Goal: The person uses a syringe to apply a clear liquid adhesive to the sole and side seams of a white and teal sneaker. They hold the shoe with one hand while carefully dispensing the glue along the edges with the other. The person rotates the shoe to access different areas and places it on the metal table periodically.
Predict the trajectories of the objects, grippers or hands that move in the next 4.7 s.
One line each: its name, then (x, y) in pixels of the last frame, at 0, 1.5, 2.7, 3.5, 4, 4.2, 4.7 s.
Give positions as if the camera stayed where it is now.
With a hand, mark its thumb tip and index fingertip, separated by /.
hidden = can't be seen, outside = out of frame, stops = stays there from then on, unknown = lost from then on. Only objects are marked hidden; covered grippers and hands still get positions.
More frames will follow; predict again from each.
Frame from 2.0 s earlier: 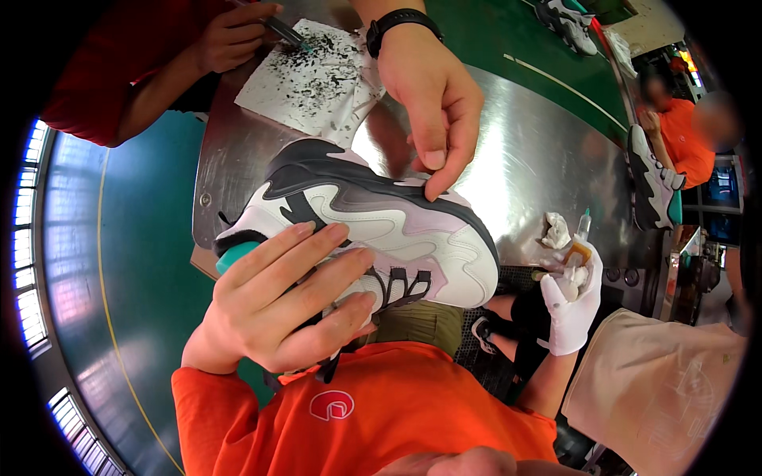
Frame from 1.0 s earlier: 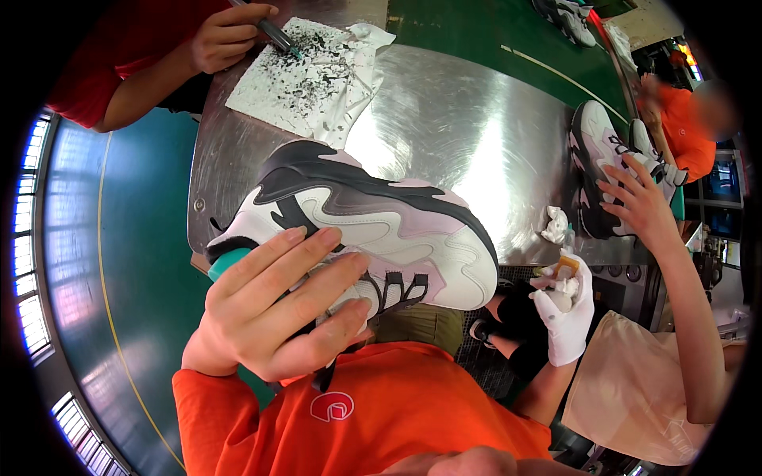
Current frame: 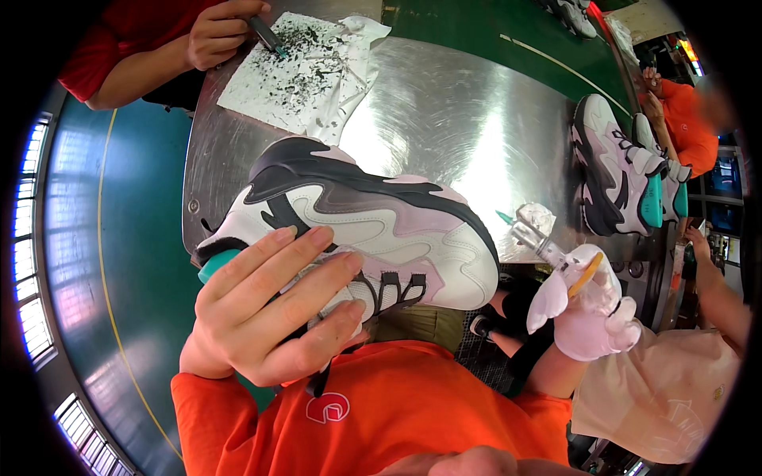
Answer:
glue syringe with teal tip: (545, 248) (521, 260) (529, 288) (531, 302) (522, 299) (515, 294) (472, 263)
white, pink and black sneaker with teal last: (355, 232) (399, 244) (422, 258) (408, 260) (426, 262) (447, 258) (450, 202)
left hand: (363, 316)/(345, 304) (368, 325)/(345, 302) (369, 322)/(354, 323) (366, 313)/(351, 318) (378, 311)/(359, 301) (388, 300)/(368, 278) (378, 204)/(364, 144)
right hand: (630, 339)/(597, 292) (620, 339)/(574, 314) (578, 368)/(527, 288) (575, 378)/(533, 301) (527, 372)/(515, 303) (506, 372)/(508, 304) (441, 368)/(468, 347)

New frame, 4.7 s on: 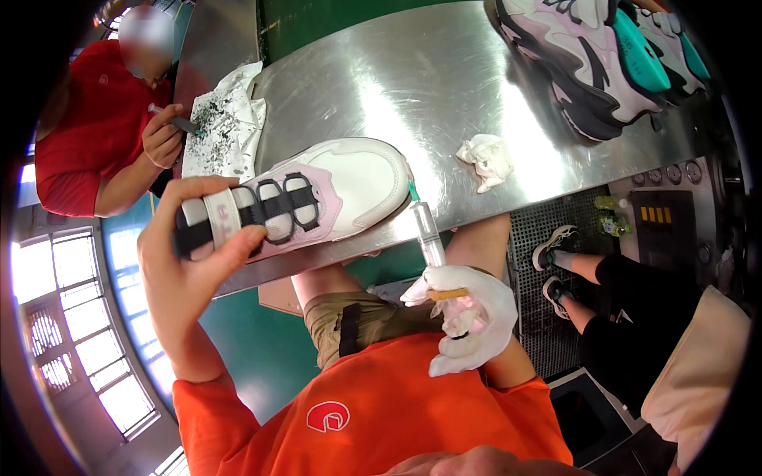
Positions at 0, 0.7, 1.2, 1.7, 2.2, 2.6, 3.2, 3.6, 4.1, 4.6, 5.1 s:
glue syringe with teal tip: (429, 238) (422, 239) (411, 204) (227, 145) (296, 126) (469, 97) (510, 210) (515, 207) (506, 188) (532, 167) (516, 176)
white, pink and black sneaker with teal last: (300, 200) (292, 206) (144, 348) (223, 226) (236, 211) (254, 178) outside hidden hidden hidden hidden
white, pink and black sneaker with teal last: (583, 65) (583, 65) (583, 65) (583, 65) (583, 65) (583, 65) (583, 65) (591, 64) outside (297, 219) (297, 220)
left hand: (256, 228)/(223, 190) (371, 178)/(374, 137) (145, 272)/(213, 64) (165, 178)/(193, 119) (177, 164)/(206, 118) (177, 84)/(200, 57) outside (647, 18)/outside outside (267, 311)/(266, 319) (251, 295)/(250, 293)
right hand: (420, 364)/(440, 338) (411, 349)/(417, 277) (546, 470)/(516, 405) (445, 334)/(270, 126) (566, 254)/(307, 124) (496, 296)/(486, 142) (535, 320)/(517, 232) (505, 312)/(516, 230) (493, 280)/(501, 213) (503, 273)/(516, 201) (521, 275)/(523, 192)

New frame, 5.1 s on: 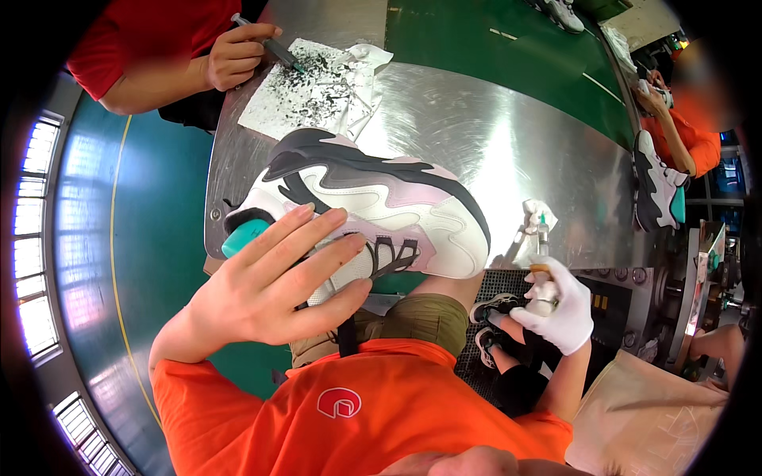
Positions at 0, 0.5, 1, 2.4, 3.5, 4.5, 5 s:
glue syringe with teal tip: (542, 248) (548, 220) (492, 200) (504, 202) (517, 254) (508, 270) (467, 249)
white, pink and black sneaker with teal last: (363, 217) (359, 211) (358, 209) (367, 214) (365, 228) (386, 224) (410, 191)
left hand: (334, 279)/(353, 279) (341, 275)/(359, 269) (347, 275)/(360, 268) (339, 278)/(360, 269) (351, 308)/(365, 294) (353, 298)/(380, 278) (349, 236)/(372, 170)
right hand: (524, 312)/(542, 259) (596, 296)/(581, 254) (613, 269)/(593, 256) (615, 256)/(553, 233) (575, 318)/(525, 262) (505, 345)/(507, 276) (443, 348)/(464, 330)

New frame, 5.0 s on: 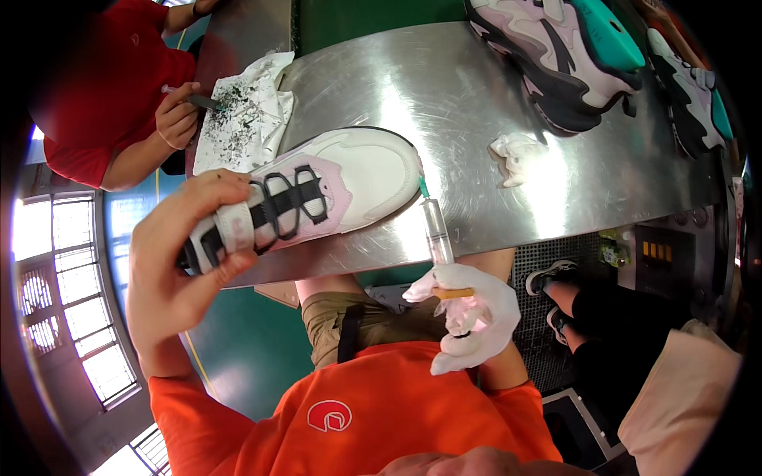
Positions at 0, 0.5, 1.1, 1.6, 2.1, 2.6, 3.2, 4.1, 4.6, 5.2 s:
glue syringe with teal tip: (438, 236) (423, 236) (527, 219) (248, 175) (302, 155) (513, 110) (515, 210) (553, 203) (570, 212) (480, 182)
white, pink and black sneaker with teal last: (310, 194) (307, 187) (214, 299) (275, 239) (279, 222) (277, 126) outside (207, 16) stops
white, pink and black sneaker with teal last: (557, 59) (557, 59) (557, 59) (557, 59) (557, 59) (557, 59) (557, 59) (316, 240) (324, 220) (313, 223)
left hand: (247, 263)/(239, 196) (232, 247)/(281, 138) (208, 279)/(266, 65) (176, 177)/(207, 121) (195, 158)/(221, 120) (220, 15)/(242, 2) outside (291, 317)/(302, 316) (279, 307)/(289, 291) (276, 305)/(279, 296)
right hand: (419, 361)/(444, 339) (406, 342)/(418, 280) (469, 409)/(501, 436) (346, 362)/(301, 160) (550, 324)/(318, 158) (523, 311)/(533, 199) (465, 297)/(506, 232) (518, 290)/(538, 220) (561, 296)/(565, 213) (667, 298)/(612, 259)

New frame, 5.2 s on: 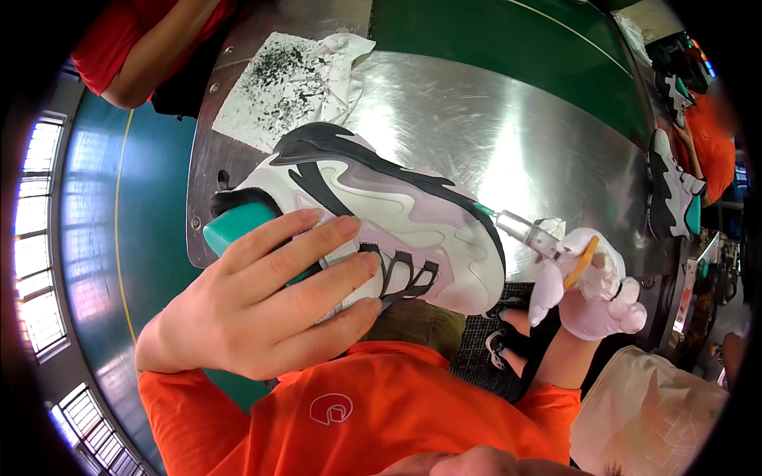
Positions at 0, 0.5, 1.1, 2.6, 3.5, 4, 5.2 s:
glue syringe with teal tip: (532, 237) (515, 229) (507, 230) (526, 283) (530, 312) (519, 319) (461, 276)
white, pink and black sneaker with teal last: (363, 226) (362, 223) (361, 224) (387, 242) (381, 243) (400, 248) (470, 218)
left hand: (333, 307)/(353, 301) (338, 309)/(358, 301) (336, 310)/(357, 304) (333, 318)/(358, 311) (342, 327)/(355, 317) (351, 334)/(375, 319) (413, 282)/(456, 165)
right hand: (634, 334)/(611, 308) (626, 320)/(607, 309) (624, 302)/(589, 304) (591, 360)/(575, 349) (570, 389)/(527, 303) (500, 378)/(517, 327) (410, 352)/(450, 306)

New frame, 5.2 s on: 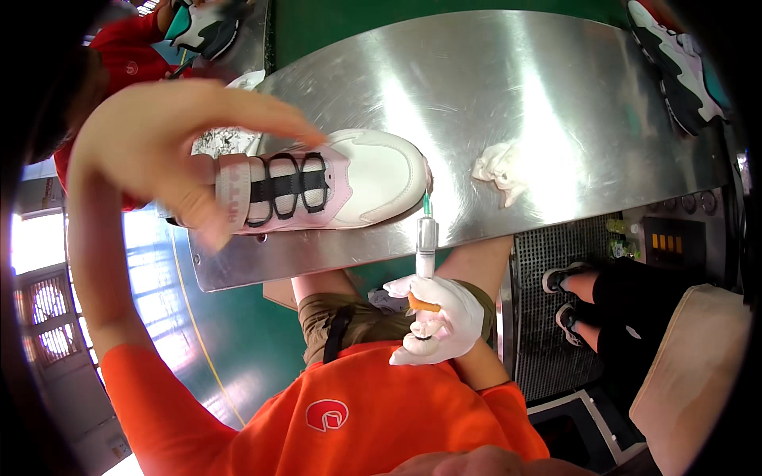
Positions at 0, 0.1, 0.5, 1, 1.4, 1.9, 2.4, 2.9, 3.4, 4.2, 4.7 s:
glue syringe with teal tip: (426, 250) (436, 245) (470, 257) (115, 237) (165, 203) (160, 145) (418, 226) (385, 233) (382, 151) (519, 134) (554, 151)
white, pink and black sneaker with teal last: (312, 182) (312, 182) (257, 234) (159, 260) (185, 248) (211, 229) (272, 238) (269, 246) (272, 240) (268, 220) outside
left hand: (212, 255)/(302, 138) (356, 179)/(391, 119) (384, 221)/(419, 138) (100, 250)/(112, 177) (130, 236)/(145, 186) (151, 218)/(159, 198) (288, 329)/(309, 303) (287, 334)/(320, 308) (298, 334)/(326, 304) (275, 322)/(301, 292) (327, 43)/(348, 48)
right hand: (390, 343)/(405, 286) (395, 339)/(413, 277) (452, 411)/(468, 387) (177, 384)/(141, 238) (187, 267)/(183, 203) (244, 335)/(162, 176) (396, 335)/(413, 258) (372, 336)/(373, 273) (346, 227)/(363, 167) (424, 210)/(483, 144) (468, 192)/(522, 160)

